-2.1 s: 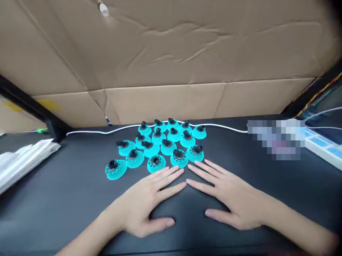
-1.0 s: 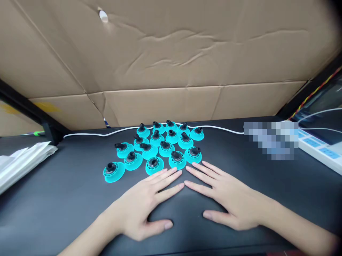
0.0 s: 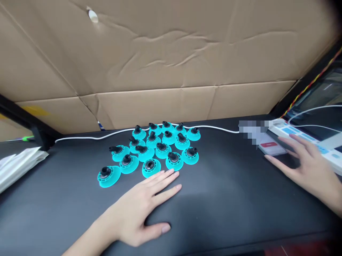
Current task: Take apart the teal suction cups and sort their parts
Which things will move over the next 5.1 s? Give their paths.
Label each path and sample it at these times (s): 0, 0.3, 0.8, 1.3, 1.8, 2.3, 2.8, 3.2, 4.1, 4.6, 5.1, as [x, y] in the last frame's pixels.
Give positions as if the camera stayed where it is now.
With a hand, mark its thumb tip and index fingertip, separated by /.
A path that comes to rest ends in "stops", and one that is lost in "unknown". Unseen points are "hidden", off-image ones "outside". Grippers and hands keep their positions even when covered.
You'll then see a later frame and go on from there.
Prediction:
right hand: [270, 157]/[280, 137] [270, 156]/[281, 137] [207, 226]/[186, 186] [200, 224]/[181, 182] [200, 221]/[181, 182] [199, 220]/[181, 182] unknown

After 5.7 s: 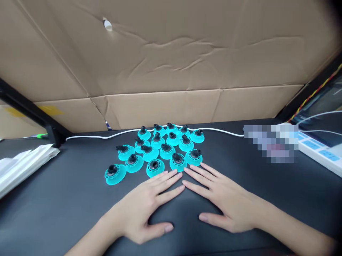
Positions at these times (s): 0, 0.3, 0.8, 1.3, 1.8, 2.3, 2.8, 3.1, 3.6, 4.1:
teal suction cup: [194, 158] [194, 158] [194, 158] [194, 158] [191, 163] [185, 172] stops
black elbow fitting: [196, 154] [196, 154] [196, 154] [196, 152] [194, 157] [189, 167] [189, 167] [187, 165] stops

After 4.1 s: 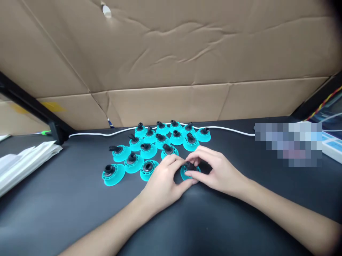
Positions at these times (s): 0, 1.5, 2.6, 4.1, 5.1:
right hand: [188, 173]/[186, 163] [198, 168]/[189, 163] [188, 167]/[189, 161] [191, 164]/[192, 161] [192, 174]/[184, 166]

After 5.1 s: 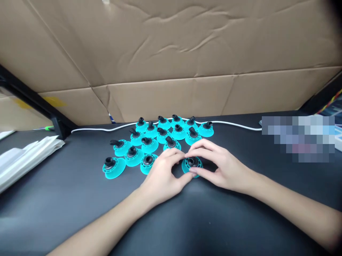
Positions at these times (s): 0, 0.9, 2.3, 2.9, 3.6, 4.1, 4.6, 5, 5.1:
black elbow fitting: [193, 161] [194, 157] [194, 160] [196, 156] [218, 140] stops
left hand: [194, 172]/[193, 163] [194, 172]/[193, 159] [195, 172]/[194, 158] [195, 173]/[192, 160] [195, 174]/[193, 160] [191, 169]/[194, 154] [188, 171]/[192, 168] [187, 171]/[195, 166] [186, 170]/[195, 166]
right hand: [194, 168]/[186, 160] [197, 167]/[186, 155] [195, 168]/[187, 155] [197, 163]/[189, 154] [216, 142]/[212, 138] [195, 158]/[195, 154] [204, 170]/[196, 170] [201, 171]/[191, 168] [200, 171]/[191, 168]

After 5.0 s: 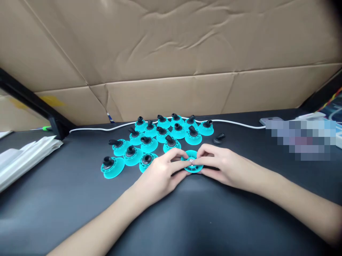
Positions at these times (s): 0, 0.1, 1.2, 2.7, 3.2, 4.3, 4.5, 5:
teal suction cup: [192, 162] [192, 163] [190, 149] [221, 127] stops
small round metal disc: [192, 164] [191, 164] [191, 164] [191, 164] [191, 164] [191, 164] [190, 166] [203, 153]
left hand: [186, 170]/[195, 165] [186, 170]/[195, 165] [184, 156]/[184, 142] [189, 169]/[195, 161] [187, 170]/[194, 161] [182, 167]/[190, 157] [177, 162]/[187, 160] [182, 166]/[191, 164]
right hand: [201, 170]/[191, 167] [200, 170]/[191, 168] [201, 154]/[194, 142] [225, 125]/[222, 119] [217, 145]/[212, 141] [210, 149]/[202, 144] [198, 171]/[184, 173] [211, 147]/[202, 149]

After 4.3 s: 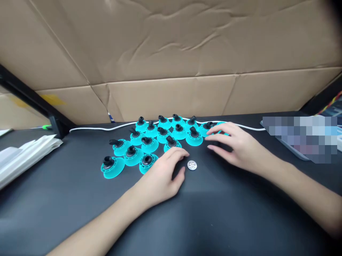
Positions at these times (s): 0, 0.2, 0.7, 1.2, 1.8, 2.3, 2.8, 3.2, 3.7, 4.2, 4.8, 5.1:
small round metal disc: [192, 165] [192, 167] [205, 154] [218, 140] stops
teal suction cup with black fitting: [206, 128] [206, 128] [206, 128] [207, 129] [210, 123] [190, 166] [190, 165] [190, 166] [191, 168] stops
left hand: [183, 168]/[192, 158] [178, 163]/[188, 161] [184, 167]/[193, 165] [184, 168]/[193, 166] [186, 166]/[194, 162] [194, 174]/[194, 156] [194, 174]/[192, 154] [194, 175]/[191, 154] [195, 175]/[192, 155] [197, 176]/[192, 161] [199, 178]/[194, 165] [202, 180]/[194, 166]
right hand: [211, 150]/[204, 145] [199, 173]/[185, 174] [212, 148]/[203, 150] [216, 134]/[210, 129] [222, 125]/[214, 118] [200, 166]/[190, 163] [194, 167]/[189, 160] [194, 167]/[189, 162] [196, 170]/[190, 164] [197, 170]/[191, 164] [195, 172]/[192, 166] [198, 173]/[194, 168]

